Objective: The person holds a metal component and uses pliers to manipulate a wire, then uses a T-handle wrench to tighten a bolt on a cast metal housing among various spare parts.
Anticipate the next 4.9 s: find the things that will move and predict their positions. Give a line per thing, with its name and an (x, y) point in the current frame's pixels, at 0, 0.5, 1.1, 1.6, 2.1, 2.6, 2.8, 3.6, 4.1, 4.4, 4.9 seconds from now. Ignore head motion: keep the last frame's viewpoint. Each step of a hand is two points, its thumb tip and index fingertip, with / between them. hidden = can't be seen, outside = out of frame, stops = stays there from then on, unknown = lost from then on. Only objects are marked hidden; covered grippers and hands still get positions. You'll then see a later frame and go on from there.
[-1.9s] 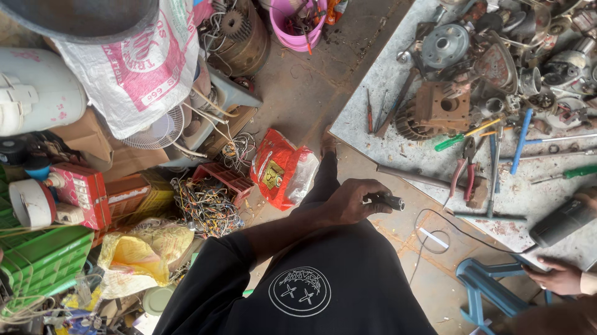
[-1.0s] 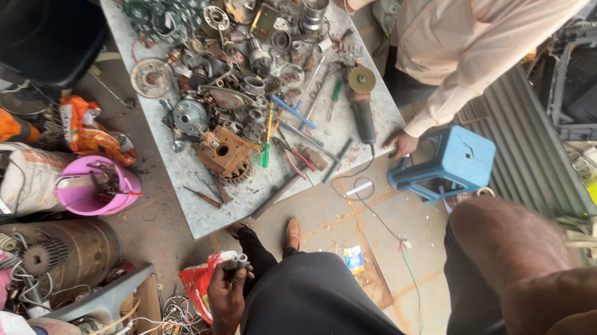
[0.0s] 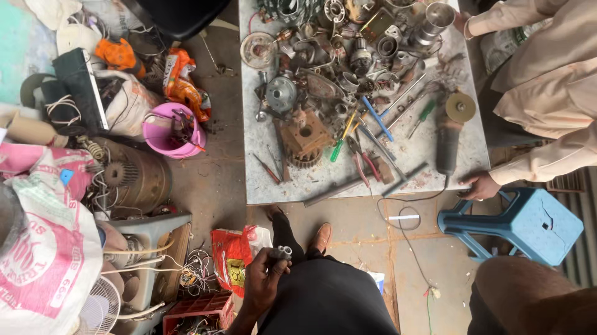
small grey metal valve with thin tube: (281, 253) (298, 238) (313, 218) (351, 200) (374, 200) (360, 192) (353, 182) (346, 172) (352, 168) stops
left hand: (285, 263)/(285, 261) (301, 246)/(301, 239) (314, 227)/(308, 215) (344, 212)/(342, 200) (373, 212)/(369, 202) (361, 198)/(360, 193) (353, 187)/(355, 190) (346, 173)/(349, 170) (349, 172)/(352, 166) (351, 175)/(352, 167) (348, 171)/(347, 168)
right hand: (502, 206)/(483, 221) (435, 177)/(433, 201) (340, 223)/(338, 204) (359, 208)/(359, 196) (381, 205)/(386, 198) (366, 201)/(368, 181) (356, 190)/(360, 171) (342, 180)/(352, 162) (349, 175)/(358, 162) (363, 173)/(363, 168) (368, 169)/(362, 164)

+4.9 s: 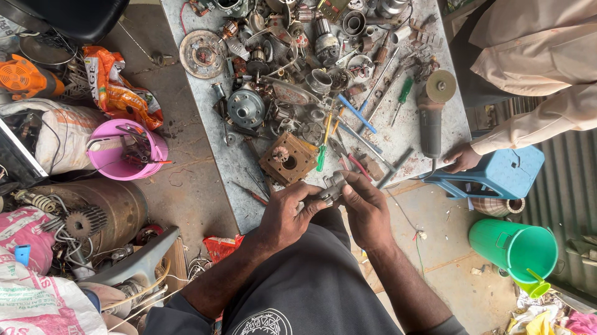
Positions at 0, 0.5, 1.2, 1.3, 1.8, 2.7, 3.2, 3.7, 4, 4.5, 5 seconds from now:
small grey metal valve with thin tube: (332, 189) (334, 189) (333, 189) (333, 189) (332, 190) (333, 190) (333, 188) (332, 190) (330, 190) (322, 202) (320, 203)
right hand: (346, 188)/(337, 176) (350, 186)/(342, 174) (351, 183)/(340, 172) (352, 185)/(341, 175) (346, 193)/(339, 179) (346, 196)/(346, 181) (348, 193)/(346, 179) (352, 190)/(346, 180) (350, 192)/(344, 182) (325, 219)/(327, 212) (326, 216)/(329, 208)

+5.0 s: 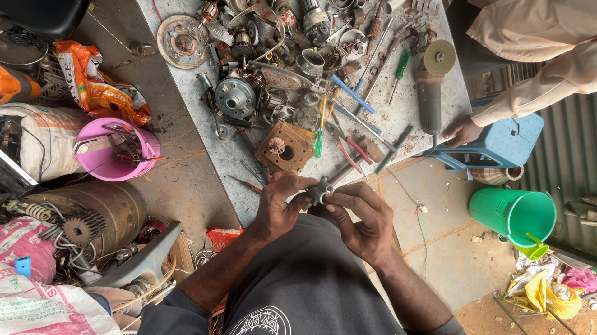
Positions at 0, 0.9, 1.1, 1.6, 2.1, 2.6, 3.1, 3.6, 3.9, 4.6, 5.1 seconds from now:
small grey metal valve with thin tube: (319, 194) (308, 183) (308, 185) (298, 186) (298, 188) (298, 187) (298, 184) (301, 179) (309, 185) (320, 182) (326, 190)
small metal pin: hidden (378, 185) (365, 185) (354, 164) (353, 165) (357, 163) hidden hidden hidden hidden hidden
left hand: (313, 197)/(317, 181) (299, 191)/(296, 173) (298, 190)/(303, 176) (294, 185)/(302, 176) (294, 184)/(303, 175) (295, 185)/(305, 174) (293, 185)/(303, 175) (298, 187)/(304, 179) (315, 199)/(313, 190) (315, 184)/(318, 161) (324, 200)/(335, 184)
right hand: (327, 207)/(329, 199) (392, 190)/(387, 188) (379, 187)/(375, 187) (359, 166)/(358, 168) (361, 167)/(359, 168) (365, 164)/(363, 164) (369, 162)/(367, 158) (361, 184)/(363, 180) (331, 216)/(332, 197) (347, 207)/(336, 204) (349, 209)/(337, 204)

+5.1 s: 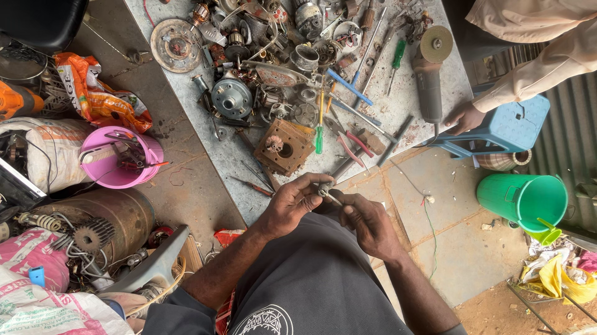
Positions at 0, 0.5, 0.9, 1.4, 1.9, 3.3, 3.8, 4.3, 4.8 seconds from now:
small grey metal valve with thin tube: (323, 189) (321, 190) (317, 192) (319, 192) (320, 198) (327, 208) (330, 206) (324, 208) (320, 210)
left hand: (321, 200)/(331, 182) (322, 204)/(331, 177) (323, 215)/(327, 185) (324, 215)/(327, 186) (323, 217)/(325, 182) (324, 221)/(337, 192) (323, 218)/(333, 190) (324, 223)/(328, 197) (321, 233)/(322, 206)
right hand: (347, 207)/(334, 202) (349, 204)/(337, 202) (350, 204)/(337, 204) (349, 203)/(337, 201) (352, 211)/(345, 204) (335, 216)/(337, 210) (334, 213)/(335, 207) (334, 218)/(334, 216) (355, 222)/(350, 224)

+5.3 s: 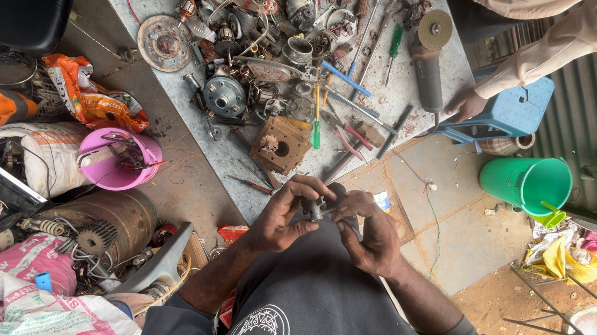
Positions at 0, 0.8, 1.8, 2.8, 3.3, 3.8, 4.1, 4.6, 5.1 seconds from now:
small grey metal valve with thin tube: (315, 207) (326, 200) (323, 203) (279, 160) (279, 157) (279, 157) (281, 156) (275, 152) (272, 156)
left hand: (318, 226)/(318, 199) (335, 226)/(327, 184) (332, 232)/(324, 193) (284, 167)/(272, 160) (284, 165)/(272, 157) (286, 164)/(275, 160) (286, 163)/(275, 160) (281, 159)/(269, 157) (277, 160)/(266, 156)
right hand: (337, 223)/(341, 213) (336, 199)/(336, 190) (336, 201)/(333, 196) (311, 171)/(306, 162) (312, 166)/(307, 157) (312, 165)/(307, 158) (310, 170)/(305, 160) (295, 183)/(291, 162) (303, 187)/(291, 166)

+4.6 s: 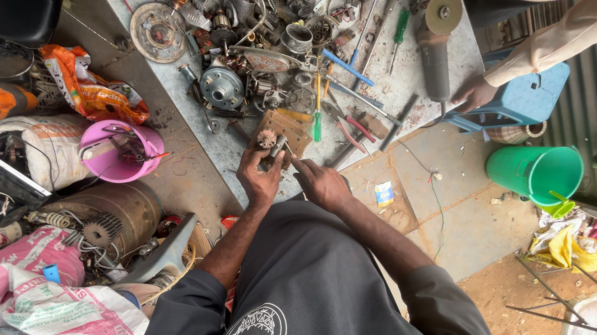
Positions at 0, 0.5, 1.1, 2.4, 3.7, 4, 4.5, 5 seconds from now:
red-handled pliers: (349, 126) (349, 126) (349, 126) (349, 126) (349, 126) (348, 126) (338, 132) (348, 142)
small copper-wound rotor: (267, 139) (267, 139) (267, 139) (382, 93) (384, 68) stops
right hand: (298, 178)/(294, 157) (306, 182)/(294, 160) (296, 156)/(296, 138) (385, 97)/(392, 88) (363, 133)/(367, 128) (351, 144)/(362, 129) (343, 152)/(350, 148) (352, 156)/(352, 158)

